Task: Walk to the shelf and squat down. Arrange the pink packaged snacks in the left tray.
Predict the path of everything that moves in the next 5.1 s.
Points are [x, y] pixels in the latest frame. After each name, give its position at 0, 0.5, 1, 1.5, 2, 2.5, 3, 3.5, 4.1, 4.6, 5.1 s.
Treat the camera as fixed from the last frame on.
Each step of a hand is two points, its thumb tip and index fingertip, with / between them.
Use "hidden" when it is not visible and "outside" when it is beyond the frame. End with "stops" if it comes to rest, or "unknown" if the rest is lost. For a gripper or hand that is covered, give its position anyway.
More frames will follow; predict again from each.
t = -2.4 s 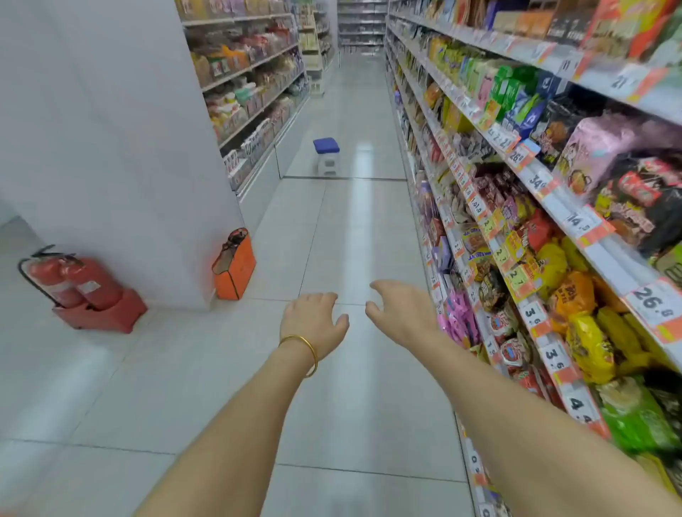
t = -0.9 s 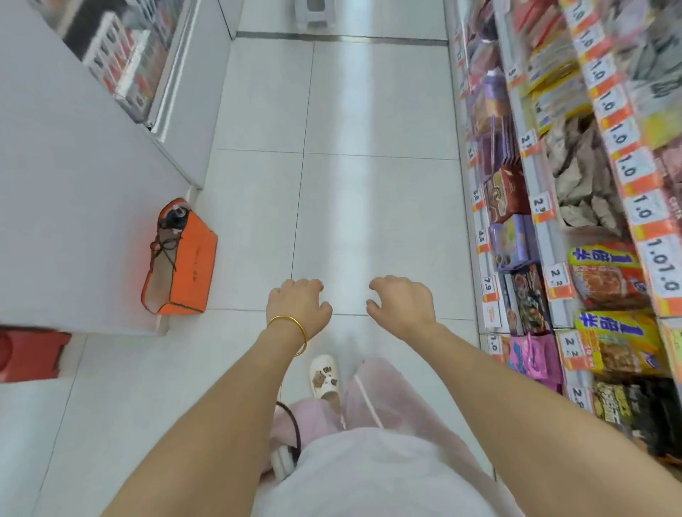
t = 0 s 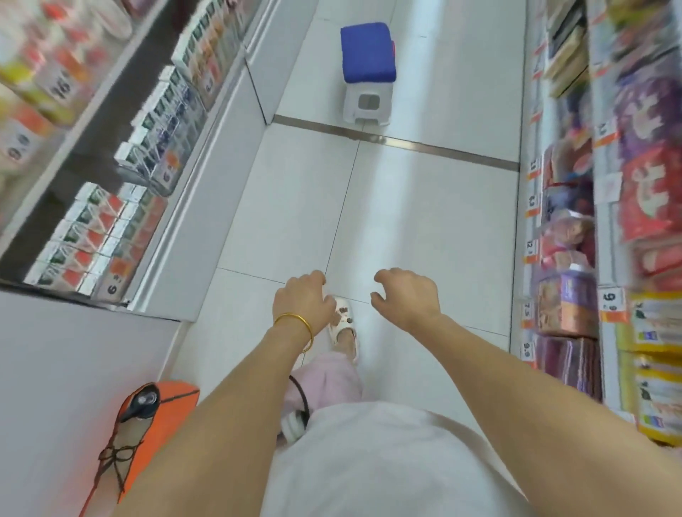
left hand: [327, 292]/[321, 279] [323, 89]/[319, 91] outside outside outside outside outside outside outside outside outside
right hand: [377, 287]/[381, 279] [361, 84]/[364, 89] outside outside outside outside outside outside outside outside outside

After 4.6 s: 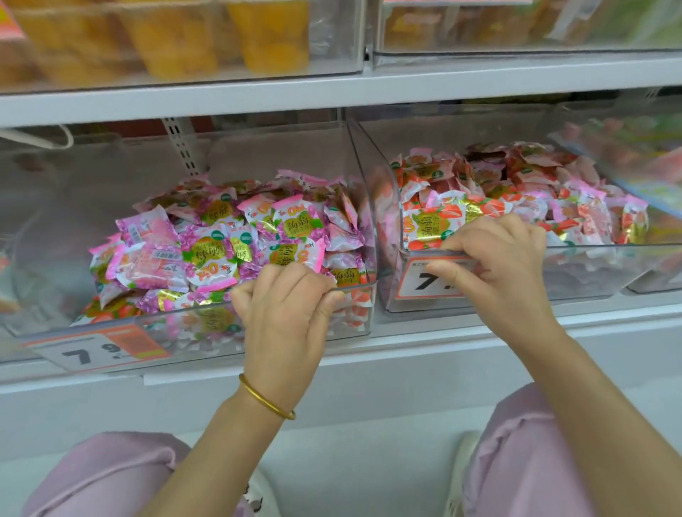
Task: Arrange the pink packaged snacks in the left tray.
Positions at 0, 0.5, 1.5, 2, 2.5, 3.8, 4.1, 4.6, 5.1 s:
clear tray of red and pink snacks: [517, 213] [510, 219] [525, 238] stops
clear tray of pink and purple snacks: [208, 254] [208, 254] [208, 254] [210, 257] [210, 273] [216, 277] stops
left hand: [340, 279]/[336, 292] [412, 286]/[401, 265] [410, 309]/[399, 300] [285, 307]/[279, 303] [277, 320]/[276, 326] [422, 236]/[400, 243] [418, 229]/[402, 235] [417, 215]/[406, 212] [406, 202]/[408, 198]
right hand: [427, 254]/[438, 254] [426, 277]/[439, 253] [471, 307]/[501, 300] [326, 288]/[337, 286] [301, 319]/[333, 319] [408, 210]/[399, 206] [405, 210]/[387, 202] [413, 201]/[419, 218] [399, 187]/[384, 194]

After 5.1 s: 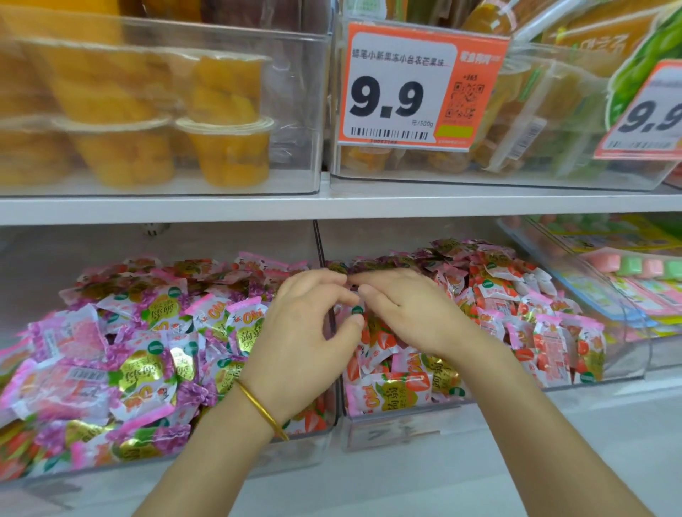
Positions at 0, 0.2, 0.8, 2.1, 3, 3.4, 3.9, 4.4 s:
pair of pink snack packets: hidden hidden hidden [241, 307] [400, 254] [349, 248] hidden hidden
left hand: [360, 312]/[364, 298] [268, 303]/[287, 291] [261, 321]/[245, 286] [202, 259]/[254, 278] [343, 284]/[330, 248] [342, 283]/[328, 239] [345, 275]/[326, 238] [243, 291]/[260, 268]
right hand: [357, 282]/[343, 281] [351, 291]/[339, 287] [277, 321]/[280, 295] [267, 316]/[259, 289] [395, 248]/[406, 255] [362, 240]/[360, 246] [398, 257]/[383, 246] [387, 257]/[358, 238]

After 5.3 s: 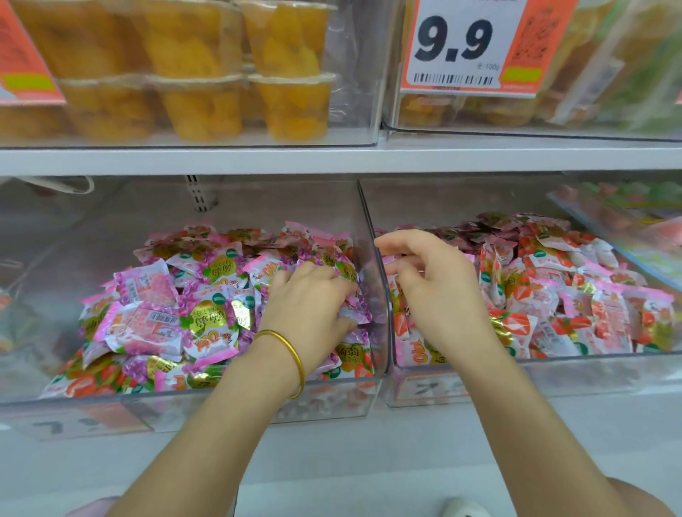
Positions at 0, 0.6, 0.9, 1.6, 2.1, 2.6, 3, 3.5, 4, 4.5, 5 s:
pink snack packet: hidden [346, 256] [396, 226] [408, 251] [400, 252] [409, 252] [460, 223] [418, 216] hidden hidden hidden
pink snack packet: hidden [329, 223] [328, 232] [345, 258] [370, 270] [381, 268] [438, 233] [409, 221] hidden hidden hidden
left hand: [361, 307]/[361, 271] [336, 240]/[349, 221] [303, 224]/[312, 224] [324, 225]/[312, 213] [372, 228]/[361, 223] [393, 242]/[376, 221] [394, 237]/[384, 211] [390, 238]/[388, 205] [364, 230]/[367, 206] [287, 283]/[288, 259] [350, 287]/[328, 228]
right hand: [409, 264]/[373, 237] [353, 268]/[352, 250] [403, 222]/[405, 219] [415, 248]/[404, 234] [406, 223]/[387, 223] [393, 253]/[399, 254] [456, 209]/[471, 206] [421, 211]/[419, 210] [429, 239]/[408, 240] [396, 248]/[358, 223] [394, 247]/[366, 223]

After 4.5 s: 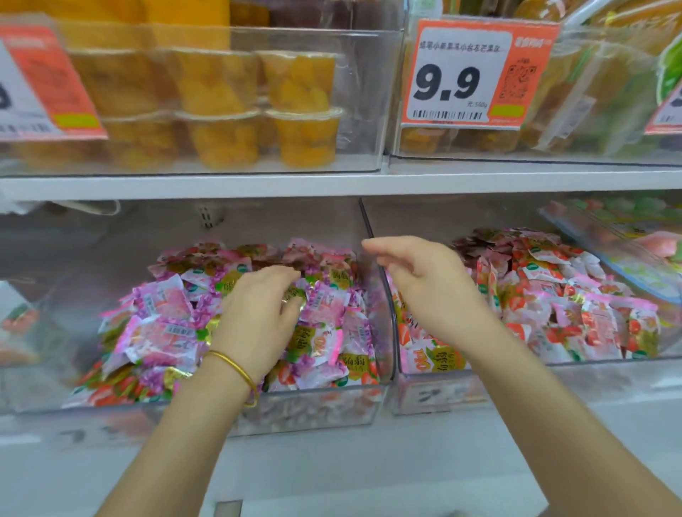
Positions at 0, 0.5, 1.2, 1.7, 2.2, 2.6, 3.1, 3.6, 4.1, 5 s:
pink snack packet: hidden hidden [352, 254] [420, 267] [443, 270] [501, 264] [394, 226] [446, 234] hidden hidden
pink snack packet: [325, 305] [325, 298] [326, 285] [350, 265] [417, 256] [479, 251] [385, 232] [399, 239] [399, 239] hidden
left hand: [296, 296]/[296, 274] [355, 299]/[332, 244] [341, 258]/[326, 212] [337, 241]/[341, 231] [394, 294]/[424, 293] [388, 252]/[390, 222] [386, 255]/[384, 225] [387, 250]/[386, 222] [390, 247]/[386, 221] [324, 348]/[327, 326]
right hand: [398, 263]/[363, 240] [396, 262]/[370, 240] [374, 253]/[367, 227] [422, 239]/[417, 258] [439, 244]/[405, 245] [479, 254]/[478, 254] [398, 209]/[399, 215] [445, 227]/[446, 226] [442, 245]/[424, 251] [371, 280]/[350, 258]

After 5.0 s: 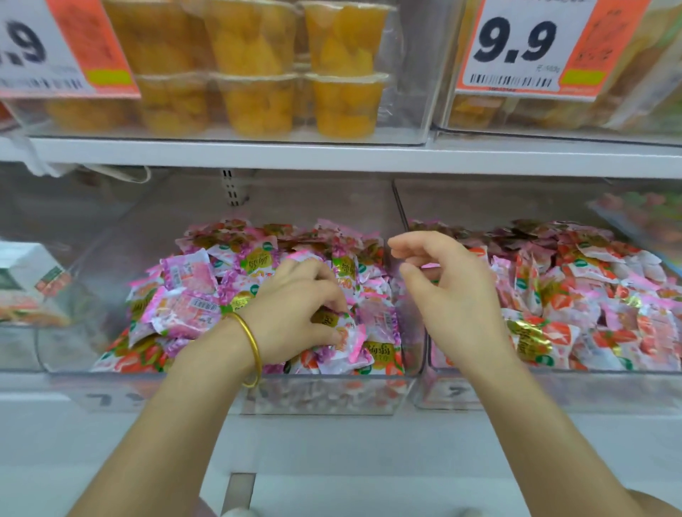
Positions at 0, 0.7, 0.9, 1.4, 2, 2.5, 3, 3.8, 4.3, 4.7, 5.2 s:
pink snack packet: [336, 336] [450, 245] [456, 251] [453, 248] [559, 255] [472, 203] hidden hidden hidden hidden hidden
pink snack packet: hidden [346, 267] [350, 270] [375, 275] [507, 260] [454, 213] hidden hidden hidden hidden hidden
left hand: [349, 334]/[353, 311] [354, 267]/[338, 245] [353, 272]/[342, 241] [368, 234]/[359, 203] [429, 242]/[420, 204] [423, 248]/[420, 207] [421, 232]/[422, 210] [350, 281]/[362, 270] [364, 337]/[378, 277] [387, 348]/[392, 300] [389, 315]/[379, 306]
right hand: [404, 265]/[384, 240] [456, 239]/[462, 247] [458, 247]/[456, 246] [433, 252]/[433, 243] [524, 243]/[532, 253] [468, 194]/[461, 208] [464, 222]/[442, 219] [445, 262]/[432, 239] [414, 260]/[383, 243] [410, 259]/[384, 246] [407, 259]/[382, 246]

